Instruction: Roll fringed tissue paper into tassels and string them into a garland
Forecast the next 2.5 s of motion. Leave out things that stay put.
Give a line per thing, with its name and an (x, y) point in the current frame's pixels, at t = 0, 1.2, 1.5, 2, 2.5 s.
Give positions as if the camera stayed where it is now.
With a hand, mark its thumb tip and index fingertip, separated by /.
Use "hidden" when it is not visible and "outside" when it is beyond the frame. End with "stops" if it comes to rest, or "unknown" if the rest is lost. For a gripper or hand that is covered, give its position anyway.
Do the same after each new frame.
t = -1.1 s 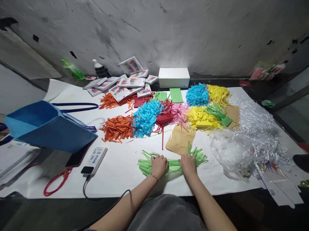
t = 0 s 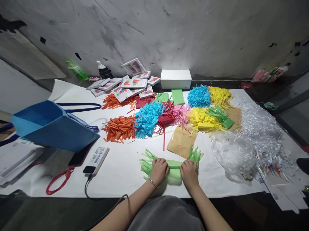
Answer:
green fringed tissue tassel: (174, 166) (174, 166) (175, 166) (204, 161) (219, 179)
green fringed tissue tassel: (174, 173) (174, 175) (173, 177) (174, 170) (164, 154)
left hand: (168, 166)/(167, 167) (170, 166)/(170, 167) (172, 167)/(171, 169) (172, 173)/(174, 170) (226, 182)/(219, 183)
right hand: (181, 166)/(180, 168) (181, 166)/(179, 166) (177, 169)/(175, 169) (220, 161)/(217, 157) (229, 183)/(220, 179)

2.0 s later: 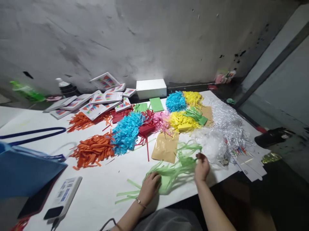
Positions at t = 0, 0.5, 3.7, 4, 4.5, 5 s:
green fringed tissue tassel: (187, 160) (190, 174) (160, 191) (164, 198) (156, 199) (121, 210)
green fringed tissue tassel: (163, 179) (148, 165) (148, 165) (148, 165) (148, 165) (142, 161)
left hand: (160, 183)/(162, 179) (204, 173)/(200, 177) (155, 186)/(157, 186) (155, 189)/(154, 191) (140, 193)/(141, 198) (94, 192)/(98, 194)
right hand: (200, 156)/(197, 154) (206, 173)/(199, 172) (155, 187)/(160, 190) (154, 193)/(156, 195) (153, 175)/(148, 171) (148, 156)/(146, 158)

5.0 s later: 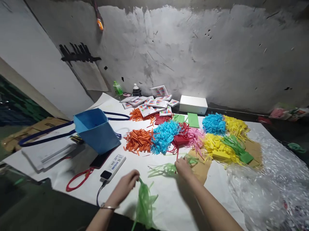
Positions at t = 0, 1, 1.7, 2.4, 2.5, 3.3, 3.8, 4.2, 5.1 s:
green fringed tissue tassel: (144, 204) (137, 170) stops
green fringed tissue tassel: (171, 168) (190, 192) (191, 191) (196, 196) (194, 193) (194, 191) (191, 193) (190, 192) (188, 196)
left hand: (140, 175)/(140, 178) (184, 220)/(190, 204) (183, 210)/(185, 208) (183, 211)/(184, 212) (183, 212)/(185, 212) (180, 188)/(179, 190) (180, 199)/(182, 198) (177, 192)/(177, 195) (178, 199)/(179, 201)
right hand: (179, 166)/(177, 168) (192, 213)/(189, 209) (192, 217)/(186, 205) (195, 219)/(194, 206) (188, 216)/(185, 210) (193, 191)/(194, 189) (186, 201)/(185, 199) (191, 199)/(190, 201) (185, 202)/(184, 204)

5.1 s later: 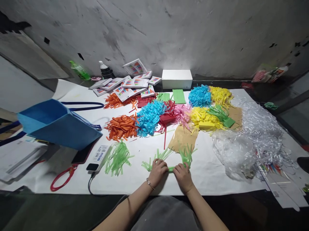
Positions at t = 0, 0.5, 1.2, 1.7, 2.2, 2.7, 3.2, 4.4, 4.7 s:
green fringed tissue tassel: (171, 169) (173, 168) (171, 168) (173, 170) (174, 169) (172, 178) (203, 182) (248, 183) (208, 190)
left hand: (168, 170)/(169, 171) (166, 167)/(167, 167) (169, 168)/(170, 169) (169, 169)/(169, 170) (171, 170)/(172, 174) (177, 170)/(175, 174) (208, 171)/(204, 172) (237, 159)/(232, 161) (203, 168)/(199, 168)
right hand: (175, 171)/(174, 173) (179, 164)/(180, 166) (171, 169)/(172, 168) (180, 171)/(178, 172) (176, 171)/(175, 171) (178, 169)/(176, 170) (207, 173)/(204, 167) (246, 168)/(240, 172) (204, 172)/(203, 180)

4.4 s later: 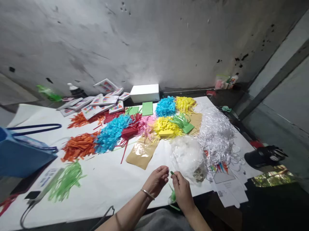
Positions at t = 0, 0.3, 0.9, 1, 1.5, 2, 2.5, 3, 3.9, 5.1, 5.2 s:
green fringed tissue tassel: (173, 191) (127, 206) (90, 215) (91, 215) (103, 196) (104, 199) (100, 204) (100, 202) (102, 205) (77, 170) (75, 168)
left hand: (168, 168)/(168, 171) (125, 183)/(127, 184) (96, 189)/(99, 193) (97, 188)/(99, 192) (104, 182)/(105, 187) (104, 181)/(106, 185) (101, 183)/(109, 183) (103, 185)/(105, 189) (104, 186)/(107, 189) unknown
right hand: (174, 176)/(171, 181) (130, 187)/(129, 195) (100, 193)/(98, 202) (100, 193)/(97, 202) (107, 187)/(105, 195) (107, 186)/(104, 191) (106, 184)/(106, 192) (105, 189)/(103, 195) (107, 189)/(106, 196) (168, 169)/(169, 167) (186, 171)/(188, 170)

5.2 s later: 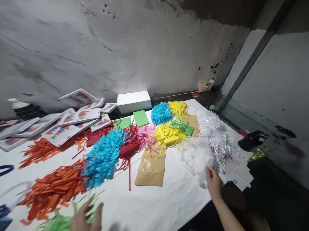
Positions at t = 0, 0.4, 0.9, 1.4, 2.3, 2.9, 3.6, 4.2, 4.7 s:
yellow fringed tissue sheet: (169, 135) (169, 135) (172, 134) (171, 135) (173, 135) (172, 135) (173, 135) (173, 134) (179, 133)
right hand: (207, 171)/(206, 169) (213, 167)/(213, 171) (179, 144)/(177, 143) (176, 142)/(175, 144) (178, 142)/(176, 142) (178, 141)/(176, 144) (183, 140)/(183, 141) (181, 140)/(185, 138) (195, 136)/(199, 132)

